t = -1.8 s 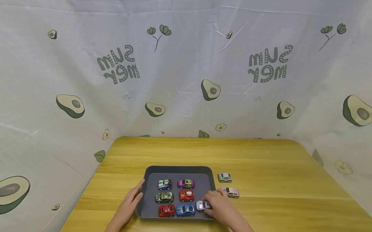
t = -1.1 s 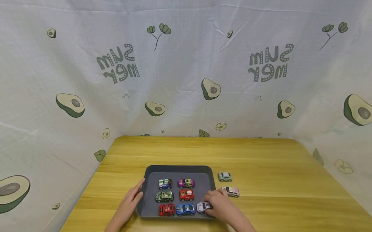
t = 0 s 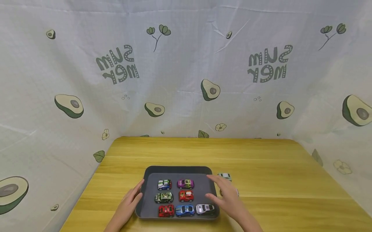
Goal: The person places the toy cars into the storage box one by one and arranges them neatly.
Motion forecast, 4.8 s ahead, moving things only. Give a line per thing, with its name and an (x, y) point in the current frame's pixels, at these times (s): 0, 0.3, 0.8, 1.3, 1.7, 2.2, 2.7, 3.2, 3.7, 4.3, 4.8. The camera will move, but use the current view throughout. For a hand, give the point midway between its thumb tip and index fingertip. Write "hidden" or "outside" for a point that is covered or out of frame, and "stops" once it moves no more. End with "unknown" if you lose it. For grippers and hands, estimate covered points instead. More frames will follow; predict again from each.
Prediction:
pink and white toy car: (229, 192) (229, 192) (229, 192) (229, 192) (230, 192) (230, 190) (227, 185) (215, 185) (206, 192) (204, 195) (204, 195)
right hand: (213, 187) (223, 184) (237, 183) (235, 190) (234, 194) (235, 193) (233, 187) (219, 188) (210, 194) (209, 198) (209, 199)

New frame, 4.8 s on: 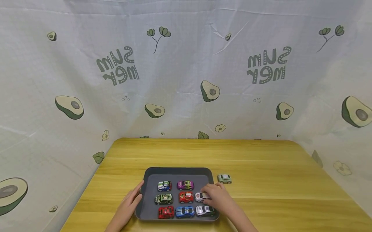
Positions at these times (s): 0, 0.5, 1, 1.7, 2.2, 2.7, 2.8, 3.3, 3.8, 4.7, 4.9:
mint green toy car: (224, 179) (224, 179) (224, 179) (224, 179) (224, 178) (225, 178) (225, 179) (224, 179) (220, 178) (205, 182) (204, 183)
right hand: (209, 200) (208, 198) (211, 184) (229, 175) (231, 178) (231, 180) (231, 180) (230, 180) (224, 180) (210, 184) (209, 185)

